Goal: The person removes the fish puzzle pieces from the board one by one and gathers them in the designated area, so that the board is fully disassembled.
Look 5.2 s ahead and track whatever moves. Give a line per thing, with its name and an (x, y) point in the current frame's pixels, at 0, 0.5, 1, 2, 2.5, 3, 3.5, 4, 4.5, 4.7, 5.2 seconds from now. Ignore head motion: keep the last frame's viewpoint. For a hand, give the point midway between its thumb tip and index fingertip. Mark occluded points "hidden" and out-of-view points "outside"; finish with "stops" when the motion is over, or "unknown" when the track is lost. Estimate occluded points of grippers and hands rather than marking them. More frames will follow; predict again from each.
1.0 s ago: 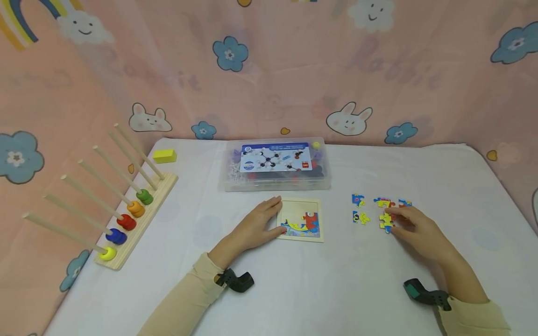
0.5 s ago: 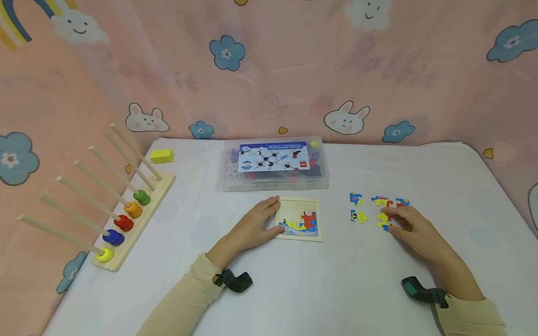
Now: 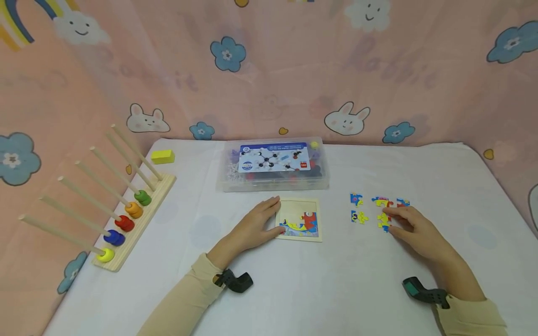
red fish-tail puzzle piece: (309, 220) (309, 220) (309, 220) (309, 220) (310, 221) (309, 220) (309, 221) (309, 221) (327, 214) (340, 215) (374, 218)
right hand: (391, 218) (392, 216) (377, 215) (318, 216) (313, 218) (313, 220) (315, 219) (315, 217) (332, 212) (345, 214) (378, 217)

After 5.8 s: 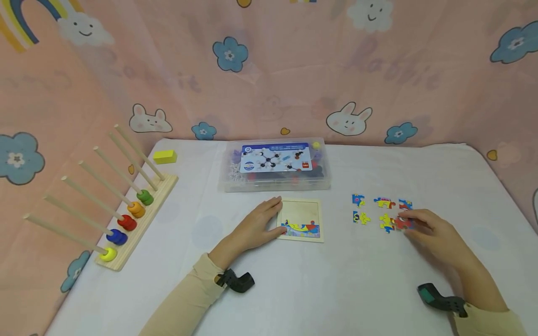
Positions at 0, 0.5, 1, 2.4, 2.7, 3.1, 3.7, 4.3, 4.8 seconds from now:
right hand: (406, 221) (410, 223) (411, 223) (332, 222) (310, 223) (294, 224) stops

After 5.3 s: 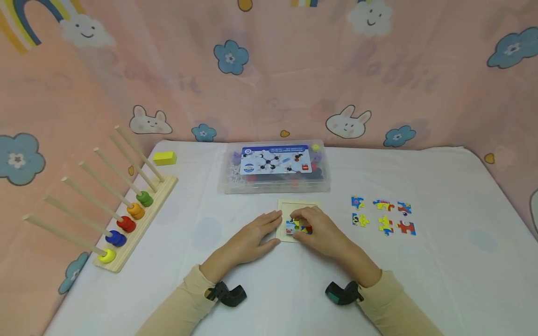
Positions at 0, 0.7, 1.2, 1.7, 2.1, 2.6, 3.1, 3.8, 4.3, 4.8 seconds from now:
blue corner puzzle piece with yellow tip: (293, 228) (335, 232) (359, 236) stops
right hand: (299, 225) (342, 229) (364, 234) (365, 237) (365, 237) (366, 235) (354, 233) (320, 230) (305, 229) (302, 233)

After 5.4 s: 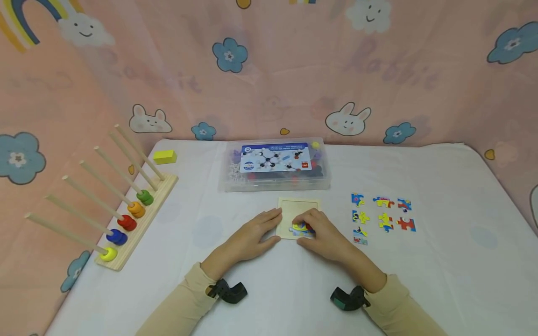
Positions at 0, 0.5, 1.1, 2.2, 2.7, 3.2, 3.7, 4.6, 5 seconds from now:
yellow and blue fish-belly puzzle piece: (299, 229) (299, 229) (301, 229) (357, 231) (385, 239) (388, 241) stops
right hand: (302, 230) (303, 229) (305, 228) (362, 231) (388, 239) (392, 241) (393, 241) (374, 234) (348, 229)

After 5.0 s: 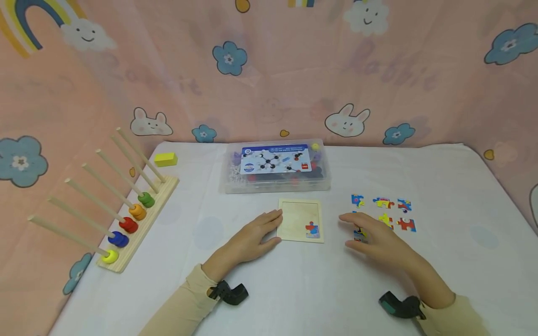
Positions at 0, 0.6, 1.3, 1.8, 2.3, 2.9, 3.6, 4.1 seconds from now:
red and blue corner puzzle piece: (312, 230) (312, 230) (312, 230) (311, 229) (312, 229) (335, 230) (384, 236) (414, 241)
right hand: (348, 230) (318, 228) (318, 230) (318, 228) (319, 227) (342, 228) (389, 233) (419, 239)

